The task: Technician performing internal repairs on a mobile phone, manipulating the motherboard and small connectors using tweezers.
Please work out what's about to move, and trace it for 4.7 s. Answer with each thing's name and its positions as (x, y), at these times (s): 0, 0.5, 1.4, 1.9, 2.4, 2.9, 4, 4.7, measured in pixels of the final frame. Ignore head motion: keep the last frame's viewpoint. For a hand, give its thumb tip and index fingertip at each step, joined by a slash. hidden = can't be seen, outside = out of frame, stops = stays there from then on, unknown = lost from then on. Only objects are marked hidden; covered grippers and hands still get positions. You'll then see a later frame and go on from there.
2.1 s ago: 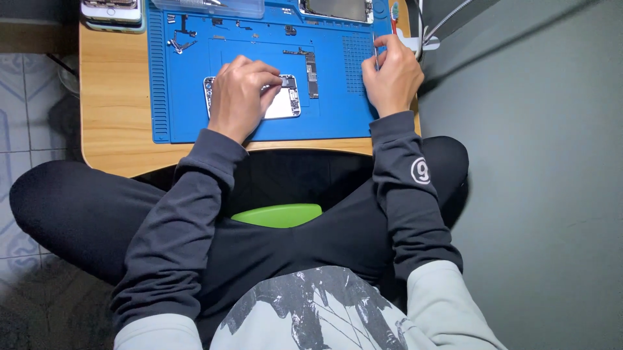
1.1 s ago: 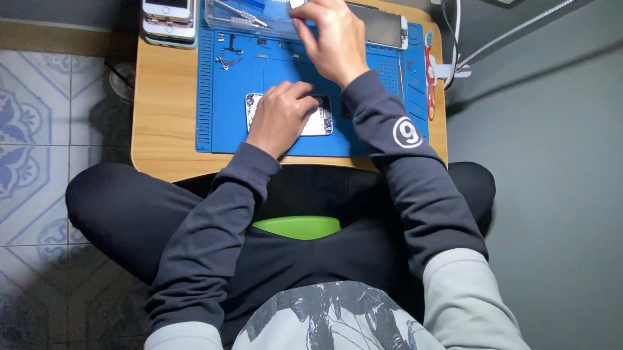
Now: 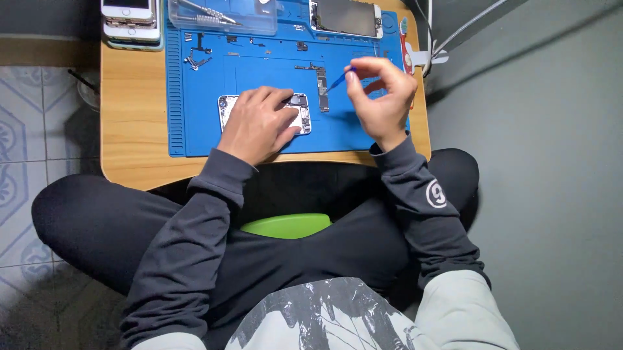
blue precision screwdriver: (337, 82) (328, 89) (314, 90) (312, 92) (311, 93) (306, 96) stops
right hand: (350, 71)/(350, 63) (322, 92)/(327, 77) (305, 101)/(319, 80) (304, 103)/(316, 83) (304, 103)/(315, 83) (301, 99)/(304, 86) (301, 91)/(306, 96) (301, 94)/(304, 86)

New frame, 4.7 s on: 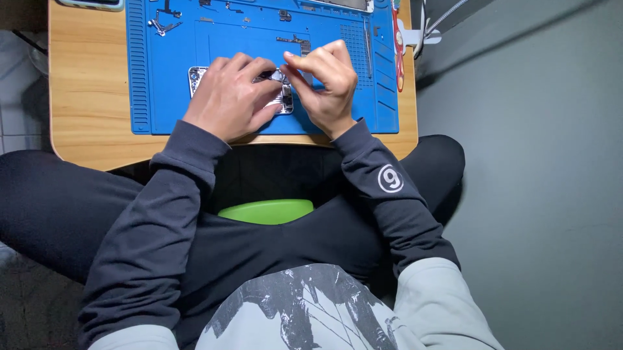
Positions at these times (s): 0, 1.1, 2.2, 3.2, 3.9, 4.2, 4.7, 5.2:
blue precision screwdriver: (285, 68) (283, 66) (337, 45) hidden outside outside outside hidden
tiny phone component: hidden hidden hidden hidden hidden hidden (272, 86) (289, 84)
left hand: (279, 104)/(275, 86) (281, 105)/(275, 87) (259, 75)/(256, 72) (249, 82)/(247, 73) (244, 76)/(237, 79) (251, 82)/(243, 80) (269, 88)/(258, 90) (286, 88)/(285, 90)
right hand: (282, 66)/(285, 56) (280, 64)/(282, 60) (335, 39)/(349, 40) outside (345, 47)/(344, 49) (294, 82)/(292, 79) (278, 86)/(274, 83) (291, 79)/(289, 81)

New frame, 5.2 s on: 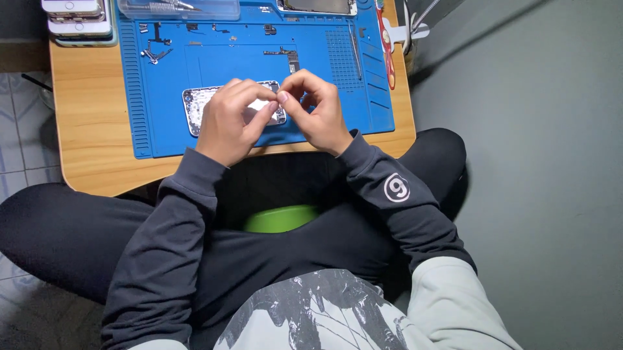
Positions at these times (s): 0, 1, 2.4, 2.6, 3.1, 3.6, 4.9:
left hand: (274, 102)/(275, 104) (271, 96)/(277, 95) (281, 104)/(284, 95) (284, 106)/(288, 99) (280, 98)/(281, 98) stops
right hand: (278, 93)/(276, 95) (279, 102)/(278, 107) (281, 107)/(282, 118) (282, 109)/(291, 122) (288, 97)/(291, 103) (284, 95)/(289, 99) (284, 97)/(290, 98)

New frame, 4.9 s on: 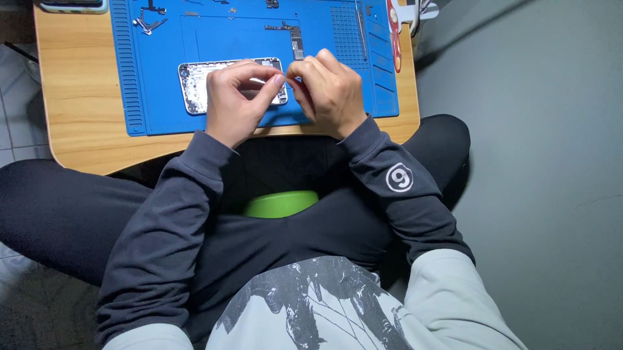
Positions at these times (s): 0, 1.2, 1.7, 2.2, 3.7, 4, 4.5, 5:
tiny phone component: (285, 78) (289, 84) (289, 84) (285, 85) (265, 72) stops
left hand: (282, 76)/(283, 78) (284, 83)/(288, 77) (284, 85)/(289, 79) (282, 84)/(284, 78) (255, 71)/(252, 67) (255, 68)/(253, 69) (256, 67)/(252, 72) (258, 64)/(253, 72)
right hand: (287, 75)/(293, 76) (293, 82)/(293, 84) (290, 83)/(292, 84) (286, 83)/(288, 85) (274, 77)/(279, 83) (274, 74)/(278, 81) (277, 71)/(283, 80) (277, 70)/(282, 76)

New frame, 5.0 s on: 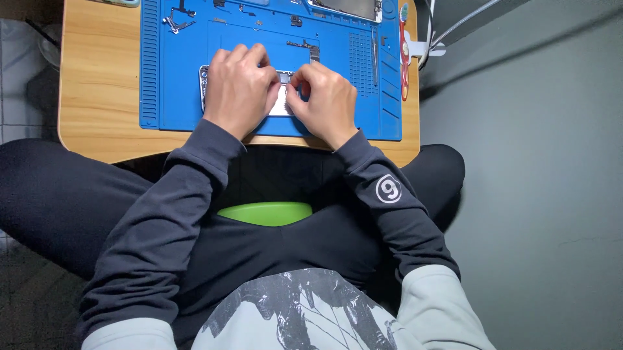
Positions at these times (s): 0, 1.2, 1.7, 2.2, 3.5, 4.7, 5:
metal tweezers: (375, 59) (374, 51) (377, 52) (314, 93) (313, 95) (308, 94) (307, 94)
right hand: (292, 84)/(296, 90) (366, 48)/(378, 51) (383, 56)/(376, 56) (309, 94)/(312, 91) (308, 92)/(309, 93) stops

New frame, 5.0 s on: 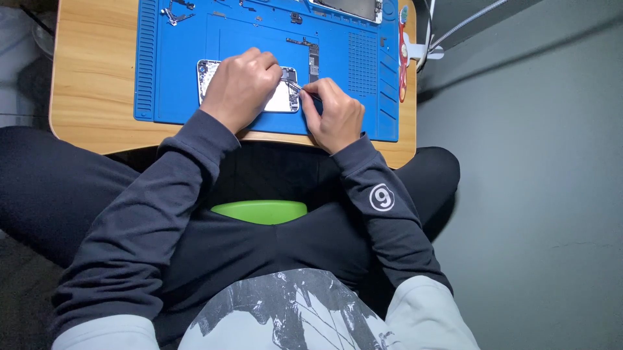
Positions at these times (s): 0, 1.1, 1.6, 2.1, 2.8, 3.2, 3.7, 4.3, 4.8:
metal tweezers: (306, 93) (373, 86) (372, 91) stops
left hand: (266, 70)/(267, 79) (279, 75)/(277, 77) (284, 79)/(278, 76) (285, 83)/(276, 80) (286, 79)/(279, 78) (287, 81)/(278, 80) (280, 68)/(279, 65) (288, 82)/(283, 74) (281, 78)/(280, 67)
right hand: (304, 90)/(307, 92) (368, 81)/(372, 79) (393, 47)/(392, 51) (388, 39)/(385, 46) (387, 41)/(384, 50) (386, 39)/(387, 38) (346, 38)/(346, 36) (280, 77)/(288, 68) (280, 74)/(283, 70)

